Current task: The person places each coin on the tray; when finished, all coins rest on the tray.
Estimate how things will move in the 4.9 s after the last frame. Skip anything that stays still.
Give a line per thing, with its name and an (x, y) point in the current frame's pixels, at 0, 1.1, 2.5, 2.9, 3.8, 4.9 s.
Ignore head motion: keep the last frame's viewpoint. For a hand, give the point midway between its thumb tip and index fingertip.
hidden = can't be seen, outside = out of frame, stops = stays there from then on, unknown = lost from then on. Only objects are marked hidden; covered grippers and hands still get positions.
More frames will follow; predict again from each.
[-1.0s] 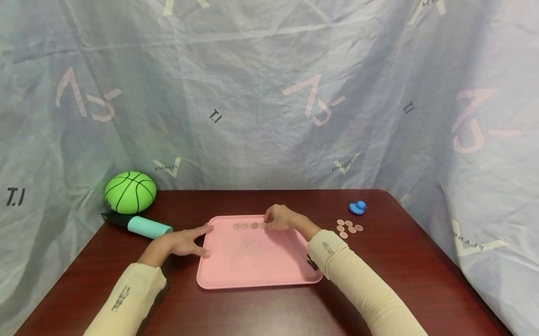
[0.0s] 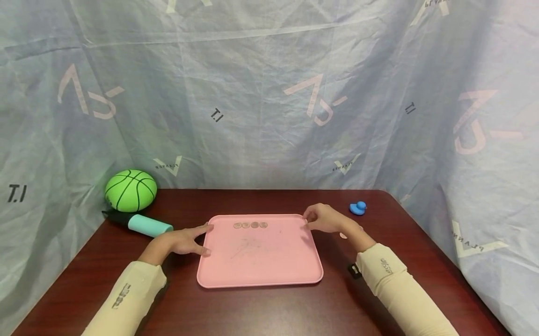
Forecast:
copper coin: (343, 235) (343, 235) (341, 236) (340, 236) (317, 229) (285, 225)
right hand: (308, 223) (347, 237) (344, 238) (343, 238) (320, 232) (288, 228)

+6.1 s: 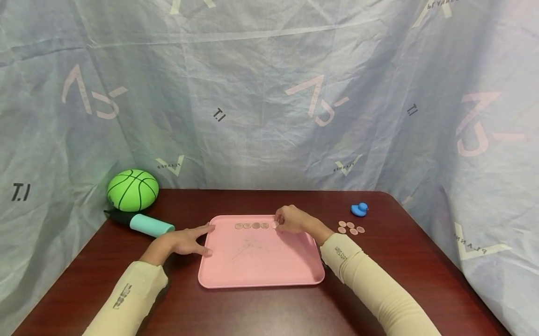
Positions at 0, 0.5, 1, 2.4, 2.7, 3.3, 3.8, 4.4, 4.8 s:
right hand: (279, 226) (279, 226) (279, 227) (343, 229) stops

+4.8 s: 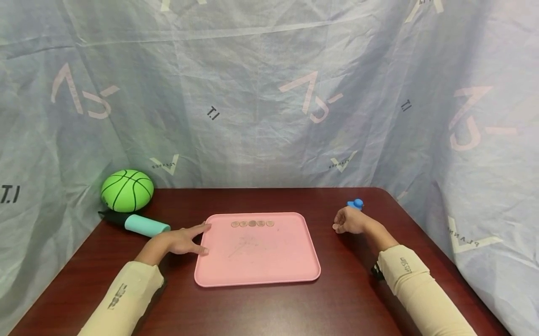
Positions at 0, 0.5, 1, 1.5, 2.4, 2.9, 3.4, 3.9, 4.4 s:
copper coin: (335, 227) (333, 228) (325, 227) (311, 226) (277, 217) (259, 217) (248, 233) (237, 233) (233, 232)
right hand: (338, 228) (336, 229) (328, 229) (314, 228) (280, 219) (261, 219) (251, 233) (240, 235) (235, 233)

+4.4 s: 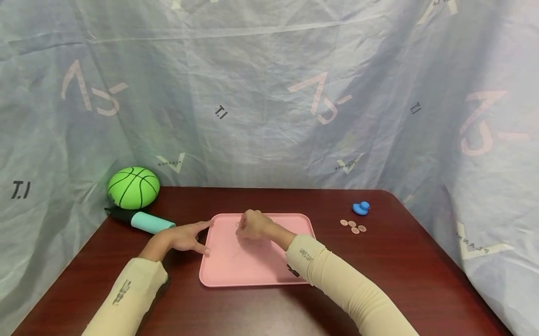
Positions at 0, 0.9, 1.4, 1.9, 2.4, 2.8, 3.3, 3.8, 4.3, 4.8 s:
right hand: (241, 233) (241, 236) (242, 235) (253, 231) (302, 219) (338, 218) (345, 220) stops

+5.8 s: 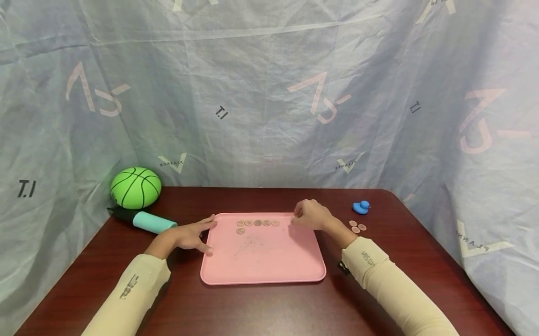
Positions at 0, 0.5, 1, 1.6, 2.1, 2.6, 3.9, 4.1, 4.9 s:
copper coin: (294, 220) (271, 222) (256, 229) (251, 231) stops
right hand: (297, 219) (273, 222) (261, 229) (254, 230) (254, 233) (260, 227) (350, 223) (356, 227) (359, 231)

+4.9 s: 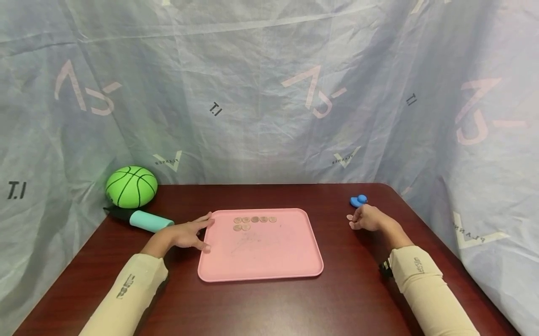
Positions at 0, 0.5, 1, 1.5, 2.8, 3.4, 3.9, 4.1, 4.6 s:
copper coin: (352, 224) (350, 223) (344, 225) (335, 225) (280, 222) (265, 227) (258, 227) stops
right hand: (356, 225) (353, 224) (346, 226) (338, 227) (284, 224) (269, 231) (261, 230) stops

